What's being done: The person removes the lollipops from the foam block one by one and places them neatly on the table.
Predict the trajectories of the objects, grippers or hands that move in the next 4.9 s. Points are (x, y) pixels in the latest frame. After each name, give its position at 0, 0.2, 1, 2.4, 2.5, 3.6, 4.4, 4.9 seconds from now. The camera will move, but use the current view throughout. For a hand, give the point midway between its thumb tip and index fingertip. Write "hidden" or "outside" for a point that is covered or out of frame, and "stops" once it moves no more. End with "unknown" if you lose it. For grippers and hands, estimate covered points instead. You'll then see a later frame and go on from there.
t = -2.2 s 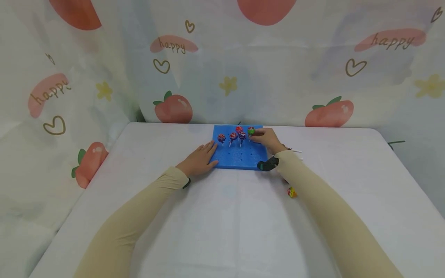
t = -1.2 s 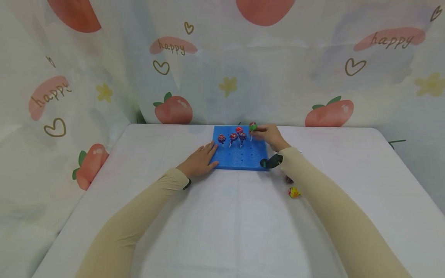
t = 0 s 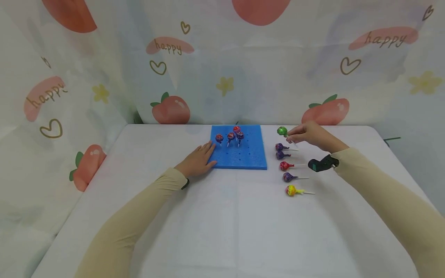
green lollipop: (284, 132) (292, 135) (312, 145) (313, 151) stops
right hand: (294, 138) (304, 141) (324, 145) (327, 148) (330, 148) (337, 150) stops

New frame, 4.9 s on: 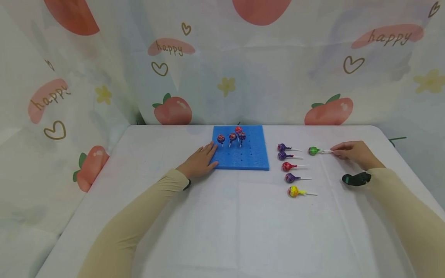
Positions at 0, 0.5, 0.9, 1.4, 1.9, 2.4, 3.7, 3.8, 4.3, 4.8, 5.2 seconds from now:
purple lollipop: (242, 137) (242, 137) (242, 137) (242, 137) (242, 137) (242, 137) (241, 137) (241, 137) (244, 133) (249, 128) (252, 128)
right hand: (338, 151) (339, 151) (338, 150) (341, 142) (307, 128) (267, 135) (250, 142) (249, 142) (252, 138) (257, 135) (262, 134)

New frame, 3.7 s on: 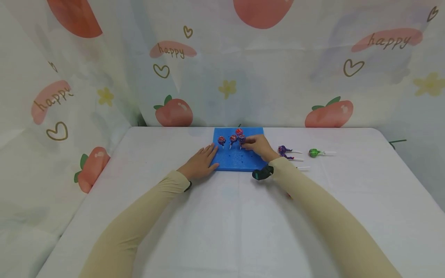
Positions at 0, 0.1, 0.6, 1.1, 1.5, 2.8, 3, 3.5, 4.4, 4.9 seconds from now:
purple lollipop: (242, 139) (242, 139) (245, 135) (249, 130) (253, 130) (273, 138) (280, 139) (302, 145) (317, 159) (316, 162)
right hand: (250, 144) (250, 144) (252, 140) (258, 136) (262, 136) (287, 140) (295, 142) (316, 148) (330, 161) (330, 164)

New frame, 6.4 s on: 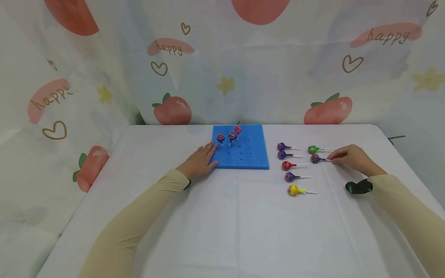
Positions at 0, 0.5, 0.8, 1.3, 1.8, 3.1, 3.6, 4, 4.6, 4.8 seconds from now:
right hand: (337, 161) (338, 159) (340, 157) (339, 147) (306, 133) (243, 141) (239, 142) (238, 141) (239, 138) (240, 136)

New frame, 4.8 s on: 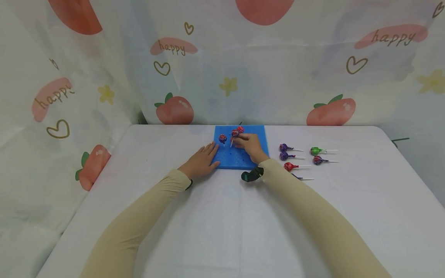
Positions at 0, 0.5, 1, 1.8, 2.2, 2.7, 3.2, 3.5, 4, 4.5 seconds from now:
purple lollipop: (235, 135) (237, 134) (243, 132) (256, 127) (267, 127) (282, 127) (293, 131) (300, 132) (311, 134) (322, 139)
right hand: (242, 137) (244, 136) (249, 139) (264, 135) (276, 134) (291, 134) (305, 136) (313, 136) (325, 137) (337, 141)

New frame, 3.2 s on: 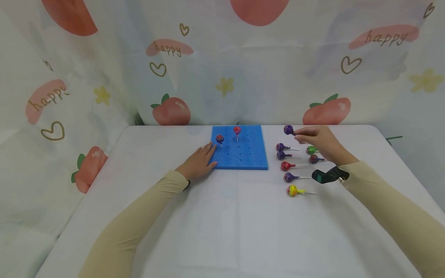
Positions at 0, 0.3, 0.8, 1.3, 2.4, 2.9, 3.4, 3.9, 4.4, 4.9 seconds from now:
purple lollipop: (289, 130) (296, 131) (307, 134) (318, 138) (321, 163) (317, 169) (317, 168) stops
right hand: (301, 135) (309, 135) (321, 136) (332, 140) (335, 162) (332, 167) (332, 167) (337, 167) (339, 168) (346, 168)

